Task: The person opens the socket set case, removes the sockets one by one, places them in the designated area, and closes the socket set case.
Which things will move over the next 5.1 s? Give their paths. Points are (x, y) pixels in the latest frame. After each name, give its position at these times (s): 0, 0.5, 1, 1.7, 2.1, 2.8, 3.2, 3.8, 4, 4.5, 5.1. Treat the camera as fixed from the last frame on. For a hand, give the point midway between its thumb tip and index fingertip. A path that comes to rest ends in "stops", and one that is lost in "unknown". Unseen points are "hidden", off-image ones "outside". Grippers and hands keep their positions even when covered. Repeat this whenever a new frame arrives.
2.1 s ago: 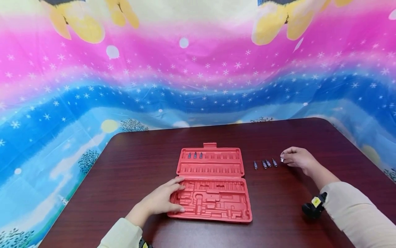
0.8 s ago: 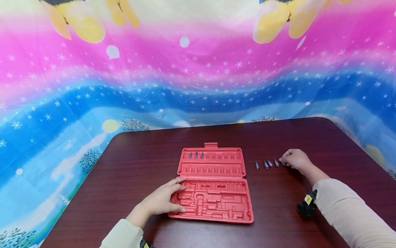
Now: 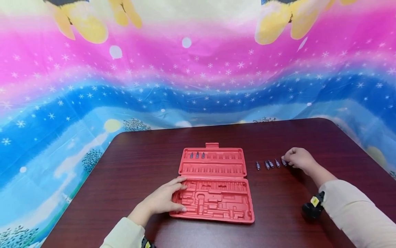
small metal bit socket: (203, 156) (203, 156) (203, 156) (203, 156) (203, 156) (203, 156) (204, 155) (203, 154) (203, 151) (207, 153) (219, 153)
right hand: (286, 157) (272, 154) (245, 154) (215, 151) (207, 150) (204, 150) (204, 152) (204, 152) (204, 148) (209, 149) (220, 149)

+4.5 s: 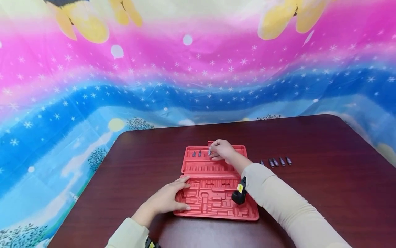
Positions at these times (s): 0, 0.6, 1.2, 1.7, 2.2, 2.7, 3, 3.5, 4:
small metal bit socket: (210, 152) (221, 152) (239, 151) (259, 152) (284, 153) (296, 158) (298, 161) stops
right hand: (212, 148) (223, 148) (241, 147) (261, 148) (287, 148) (299, 153) (300, 156) stops

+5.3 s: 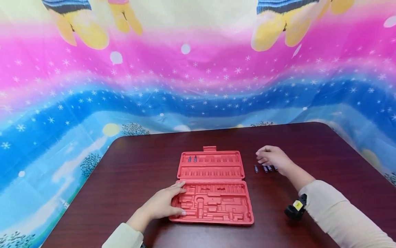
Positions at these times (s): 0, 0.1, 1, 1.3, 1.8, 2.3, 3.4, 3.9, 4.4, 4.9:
small metal bit socket: (196, 159) (196, 159) (196, 159) (196, 159) (196, 159) (196, 158) (195, 158) (195, 158) (202, 151) (213, 153)
right hand: (260, 153) (254, 154) (212, 154) (203, 155) (197, 154) (197, 153) (196, 155) (196, 154) (203, 147) (215, 148)

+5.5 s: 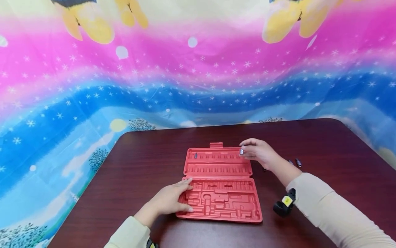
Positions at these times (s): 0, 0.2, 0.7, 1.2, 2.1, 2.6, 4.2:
small metal bit socket: (242, 151) (252, 151) (278, 154) (297, 155) (309, 163) (308, 164) hidden
right hand: (243, 147) (254, 146) (281, 149) (300, 150) (311, 158) (309, 160) unknown

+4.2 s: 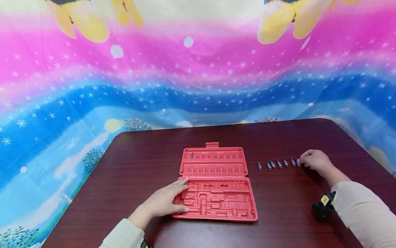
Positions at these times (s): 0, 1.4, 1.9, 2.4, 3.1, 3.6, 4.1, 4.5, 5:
small metal bit socket: (192, 156) (192, 156) (192, 156) (192, 156) (192, 155) (192, 155) (192, 154) (191, 148) (208, 145)

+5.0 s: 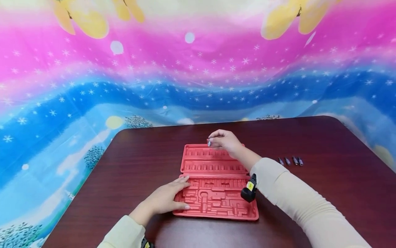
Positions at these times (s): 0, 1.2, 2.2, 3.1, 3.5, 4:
small metal bit socket: (210, 143) (286, 150) (310, 162) stops
right hand: (211, 139) (288, 145) (311, 157) (310, 160) (311, 155) (281, 146)

